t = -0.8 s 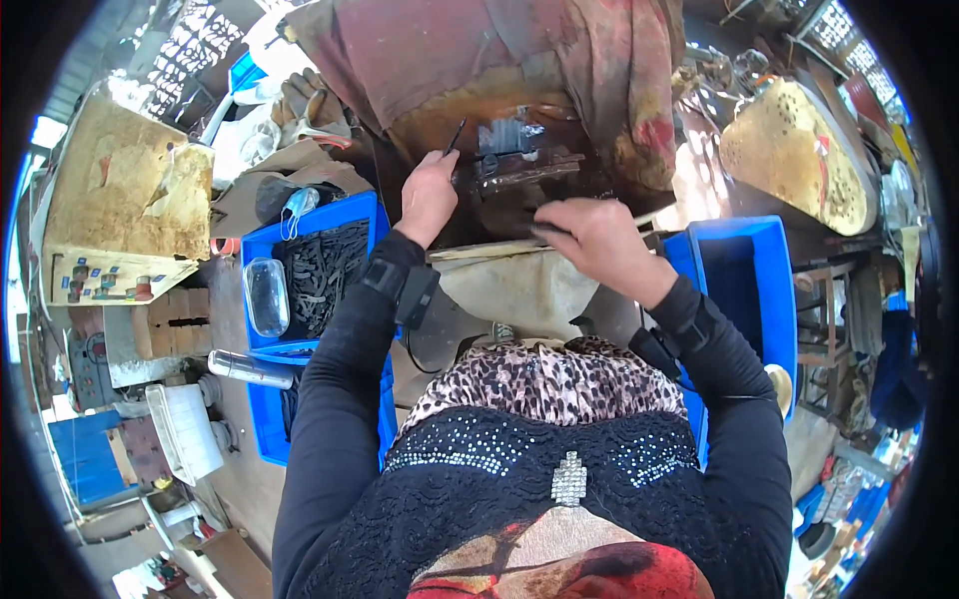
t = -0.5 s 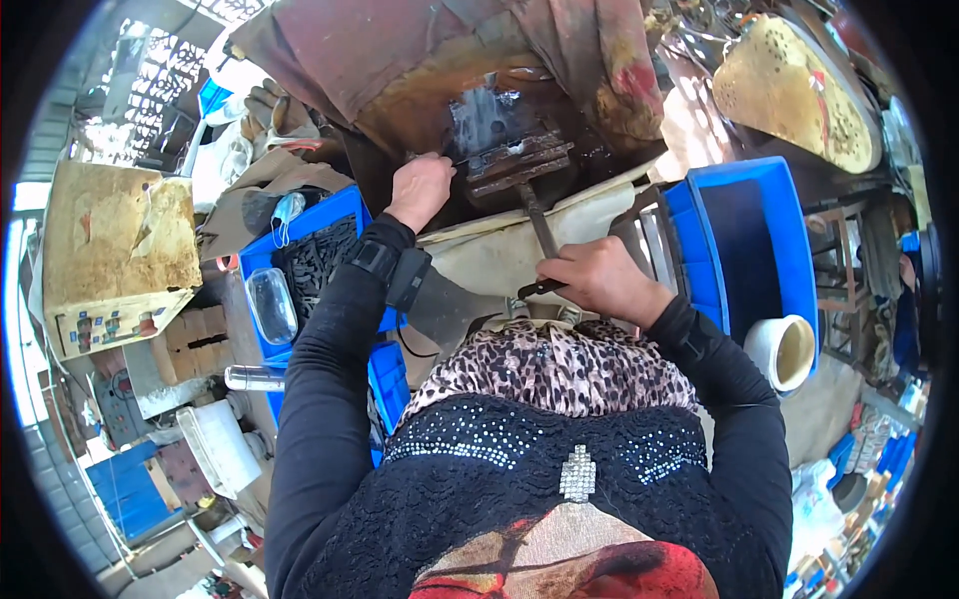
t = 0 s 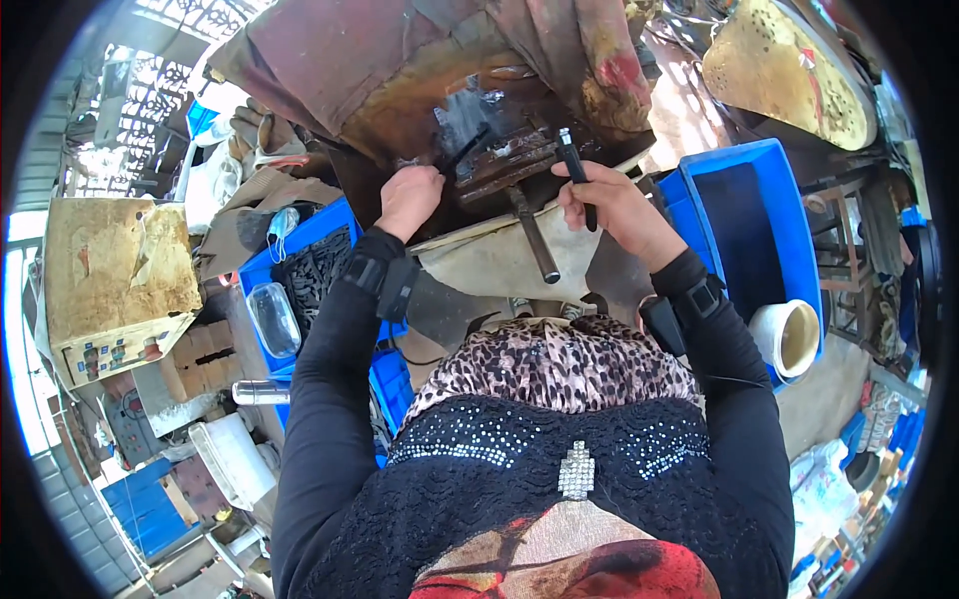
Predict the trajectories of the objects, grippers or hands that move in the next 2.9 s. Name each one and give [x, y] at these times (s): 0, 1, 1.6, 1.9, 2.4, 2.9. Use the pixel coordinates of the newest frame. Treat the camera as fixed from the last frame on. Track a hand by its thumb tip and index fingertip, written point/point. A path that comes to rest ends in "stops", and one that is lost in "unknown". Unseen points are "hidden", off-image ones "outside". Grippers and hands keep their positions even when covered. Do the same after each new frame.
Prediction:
rusty metal clamp with lever handle: [512, 183] [512, 183] [512, 183] [495, 178] [484, 179] [396, 209]
thin black metal strip: [466, 148] hidden [445, 135] [467, 152] [470, 154] hidden
small stack of black metal strips: [577, 177] [555, 143] [554, 236] [541, 274] [529, 291] [509, 263]
left hand: [440, 181]/[432, 187] [519, 185]/[516, 178] [433, 159]/[443, 140] [436, 164]/[455, 150] [432, 174]/[456, 156] [347, 188]/[352, 162]
right hand: [570, 194]/[552, 181] [546, 138]/[540, 135] [546, 258]/[542, 230] [542, 300]/[524, 270] [541, 293]/[526, 278] [519, 267]/[495, 253]

